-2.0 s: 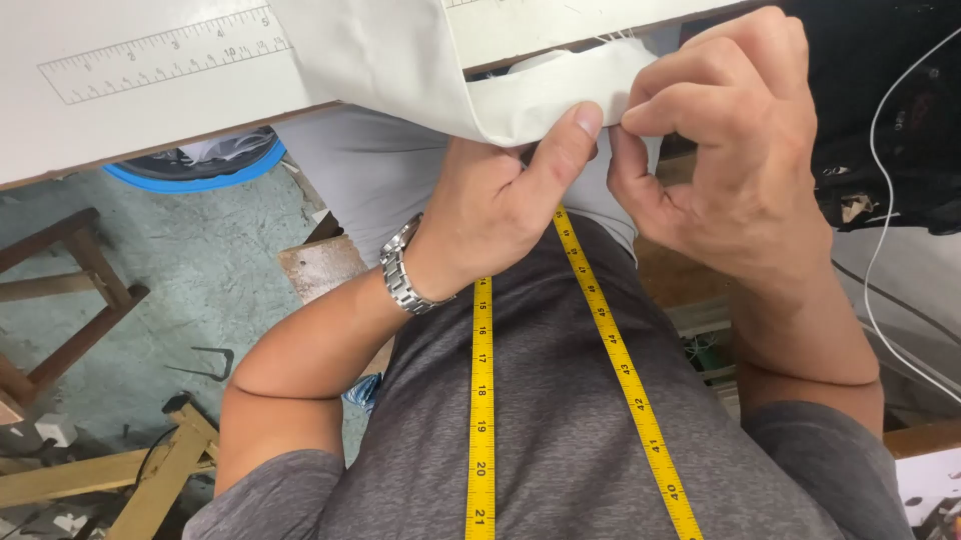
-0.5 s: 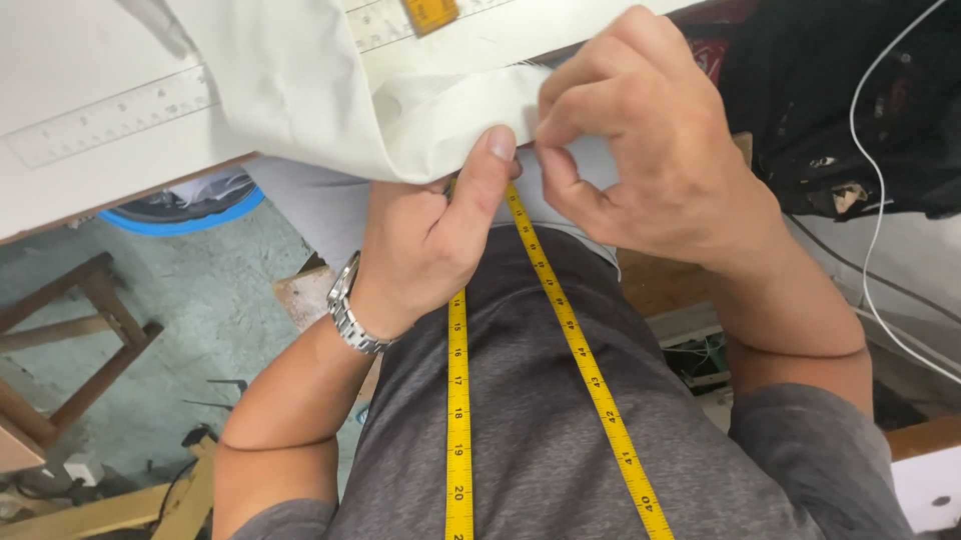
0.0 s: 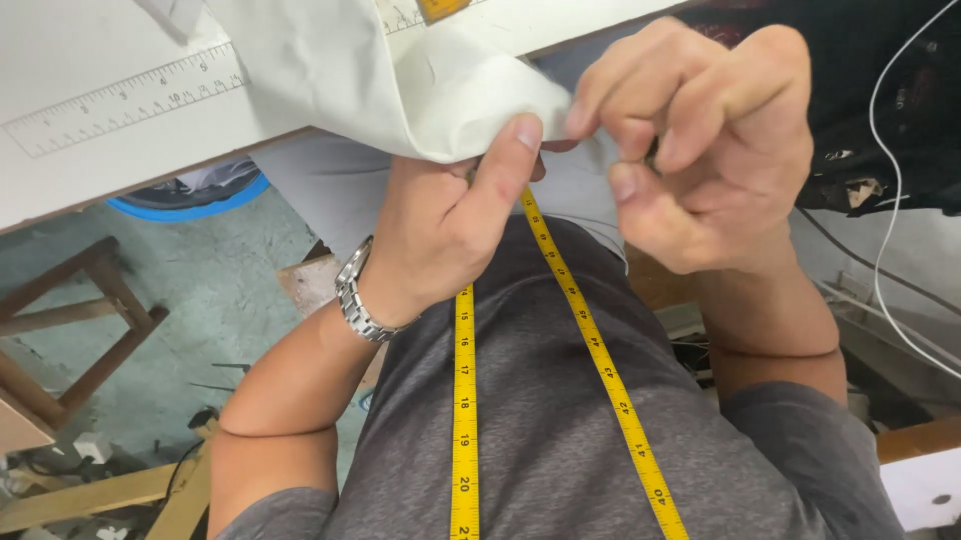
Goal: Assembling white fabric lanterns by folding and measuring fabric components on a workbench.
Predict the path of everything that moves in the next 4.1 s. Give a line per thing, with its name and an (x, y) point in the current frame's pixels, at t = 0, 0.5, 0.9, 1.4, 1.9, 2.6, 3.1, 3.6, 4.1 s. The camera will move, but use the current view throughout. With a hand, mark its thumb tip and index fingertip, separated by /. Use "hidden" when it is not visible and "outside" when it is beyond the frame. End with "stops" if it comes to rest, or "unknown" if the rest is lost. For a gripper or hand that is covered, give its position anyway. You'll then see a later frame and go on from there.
white fabric piece: (368, 90) (352, 91) (341, 89) (399, 89) (407, 127) (407, 121) (405, 126) (407, 122) (413, 131)
left hand: (527, 125)/(557, 145) (511, 141)/(541, 189) (459, 113)/(497, 165) (519, 135)/(497, 104) (520, 172)/(515, 153) (520, 163)/(510, 144) (523, 167)/(516, 156) (533, 168)/(527, 154) (519, 165)/(505, 138)
right hand: (611, 159)/(687, 136) (586, 204)/(594, 200) (522, 148)/(535, 115) (571, 148)/(565, 149) (555, 117)/(555, 121) (607, 116)/(609, 128) (561, 138)/(553, 139) (557, 140)/(574, 141) (630, 124)/(672, 107)

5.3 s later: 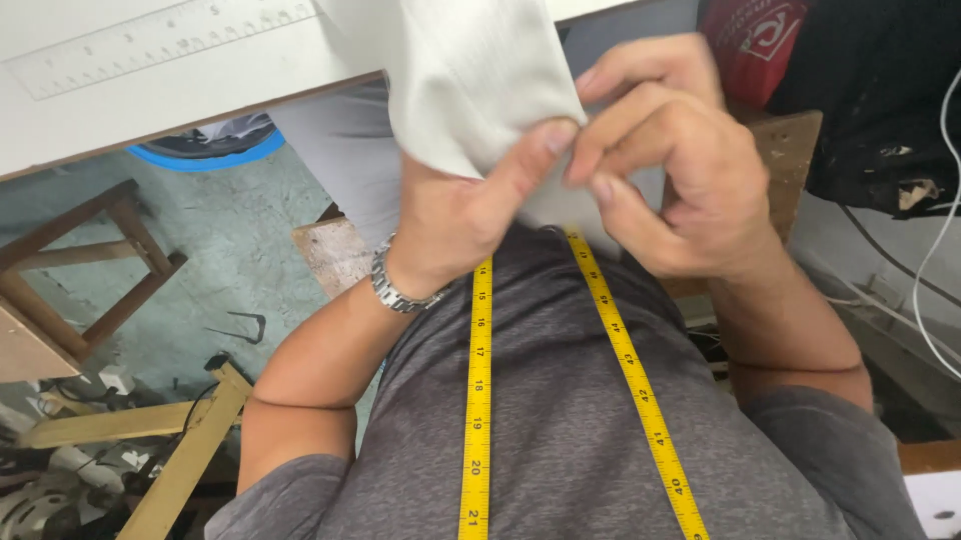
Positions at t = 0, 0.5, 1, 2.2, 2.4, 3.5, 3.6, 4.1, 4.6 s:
white fabric piece: (480, 83) (420, 41) (407, 64) (373, 81) (389, 82) (453, 64) (449, 65) (461, 85) (463, 90)
left hand: (560, 128)/(557, 110) (564, 221)/(581, 204) (593, 114)/(582, 169) (564, 113)/(555, 171) (577, 126)/(575, 177) (591, 112)/(581, 90) (594, 120)/(589, 98) (589, 149)/(586, 127) (590, 146)/(590, 137)
right hand: (590, 160)/(597, 173) (674, 104)/(645, 126) (631, 118)/(642, 136) (619, 102)/(622, 110) (641, 156)/(654, 150) (628, 142)/(635, 117) (622, 133)/(638, 97) (660, 68)/(656, 85) (626, 100)/(639, 124)

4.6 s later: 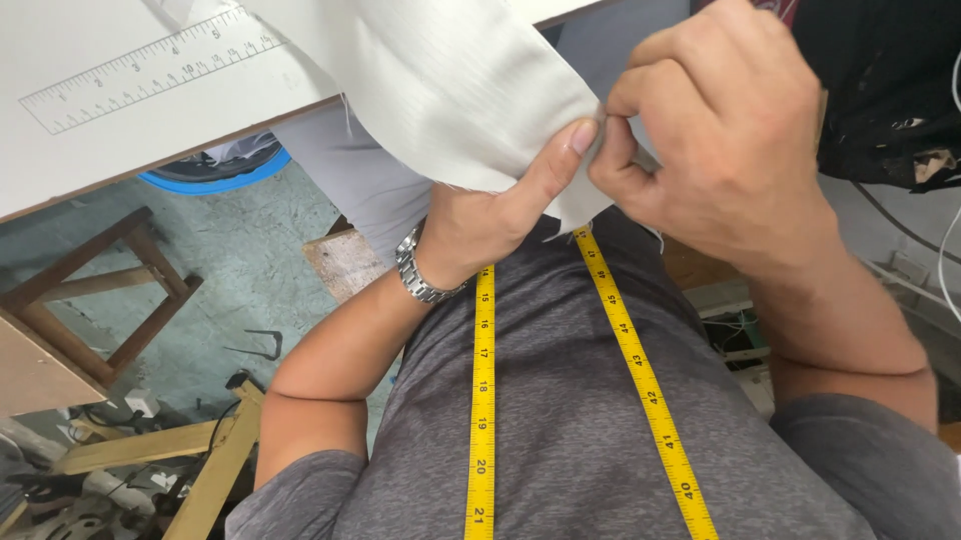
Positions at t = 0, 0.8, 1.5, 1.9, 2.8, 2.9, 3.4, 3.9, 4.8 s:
white fabric piece: (451, 90) (447, 92) (412, 39) (358, 81) (318, 89) (337, 92) (341, 67) (387, 47) (347, 11)
left hand: (582, 137)/(582, 128) (576, 128)/(582, 111) (586, 94)/(587, 151) (592, 82)/(605, 85) (557, 74)/(546, 155) (574, 91)/(601, 115) (550, 213)/(553, 207) (582, 86)/(558, 74) (568, 134)/(541, 92)
right hand: (615, 88)/(630, 111) (670, 148)/(672, 134) (653, 85)/(637, 100) (618, 85)/(628, 99) (656, 92)/(666, 99) (660, 134)/(681, 129) (629, 72)/(642, 68) (629, 102)/(645, 55) (611, 74)/(613, 87)

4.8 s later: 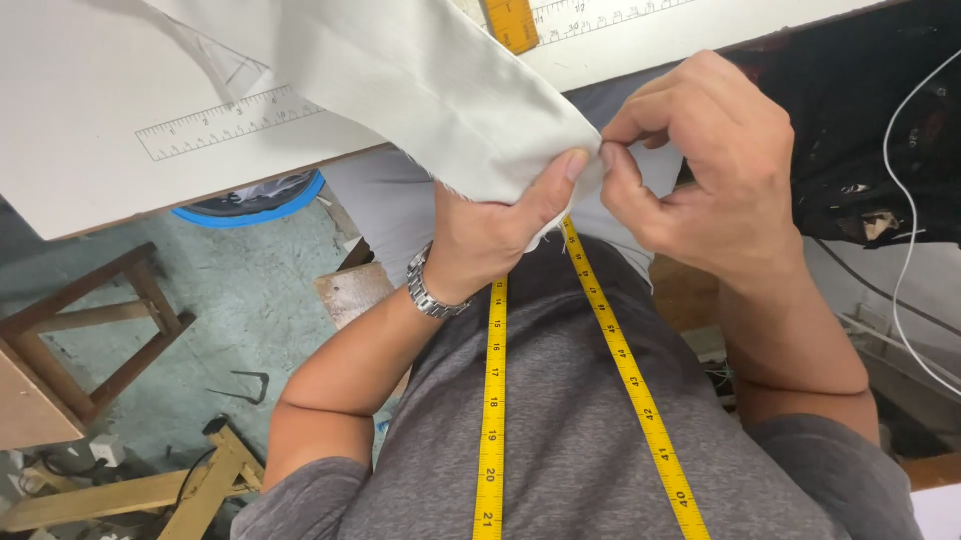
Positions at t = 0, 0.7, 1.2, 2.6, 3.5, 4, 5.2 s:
white fabric piece: (420, 83) (434, 83) (414, 136) (546, 145) outside outside outside
left hand: (582, 181)/(562, 148) (583, 155)/(548, 128) (512, 156)/(466, 113) (549, 182)/(488, 224) outside outside outside
right hand: (619, 136)/(622, 145) (620, 110)/(632, 129) (658, 148)/(658, 137) (583, 166)/(590, 192) outside outside outside/(622, 6)

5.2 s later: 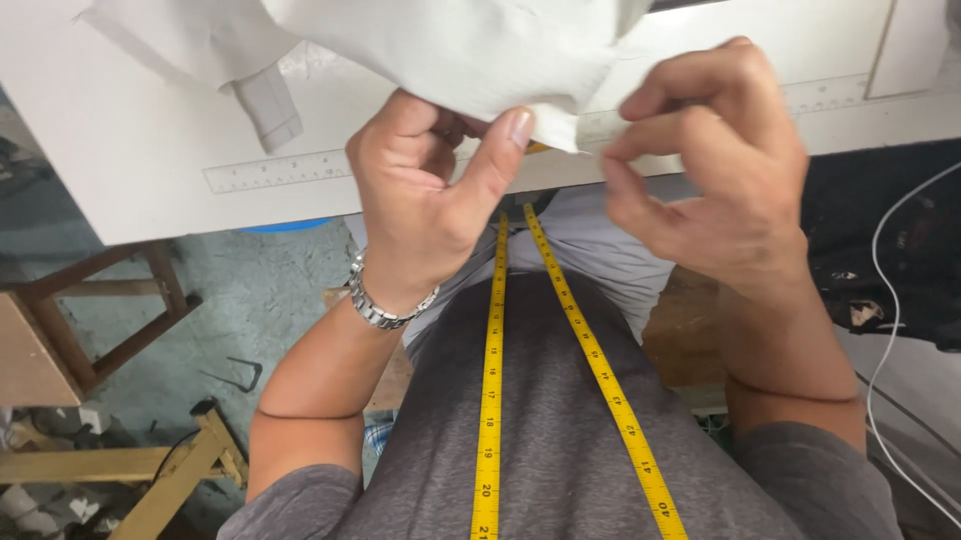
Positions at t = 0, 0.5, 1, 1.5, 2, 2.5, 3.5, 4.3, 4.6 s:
white fabric piece: (443, 45) (462, 40) (354, 81) (367, 72) (377, 83) (363, 91) (372, 75) (400, 91) (400, 93)
left hand: (522, 120)/(503, 113) (522, 126)/(503, 114) (596, 77)/(584, 87) (595, 102)/(588, 100) (597, 107)/(607, 100) (580, 104)/(579, 104) (624, 127)/(635, 145) (572, 197)/(589, 197) (577, 194)/(591, 193)
right hand: (610, 133)/(623, 144) (583, 139)/(586, 74) (596, 109)/(599, 111) (732, 43)/(747, 37) (626, 92)/(678, 77) (718, 113)/(794, 104) (635, 112)/(636, 103) (606, 188)/(611, 186) (607, 183)/(619, 196)

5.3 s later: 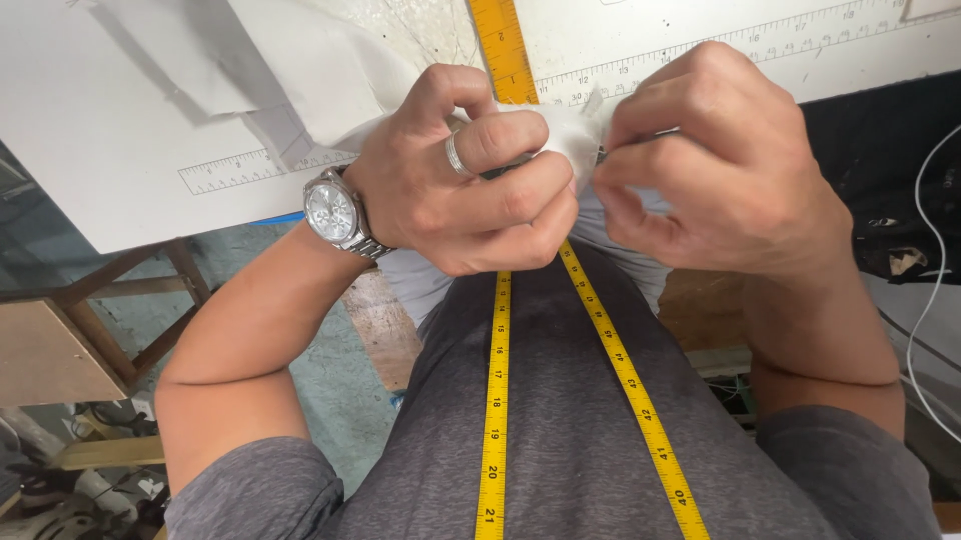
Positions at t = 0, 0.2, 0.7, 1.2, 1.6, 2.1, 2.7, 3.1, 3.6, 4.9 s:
white fabric piece: (342, 78) (344, 79) (347, 81) (355, 74) (323, 62) (339, 62) (298, 62) (317, 81) (314, 78) (431, 121)
left hand: (544, 194)/(561, 192) (543, 197)/(555, 202) (558, 208)/(564, 209) (548, 211)/(558, 220) (526, 126)/(564, 183) (580, 162)/(586, 189) (570, 28)/(566, 43) (569, 27)/(551, 60) (571, 46)/(552, 76) (467, 14)/(467, 38)
right hand: (610, 142)/(613, 171) (603, 154)/(623, 168) (698, 126)/(715, 132) (630, 203)/(643, 201) (646, 199)/(634, 129) (650, 203)/(655, 198) (576, 79)/(598, 77) (610, 45)/(609, 26) (592, 28)/(614, 44) (704, 91)/(714, 63)

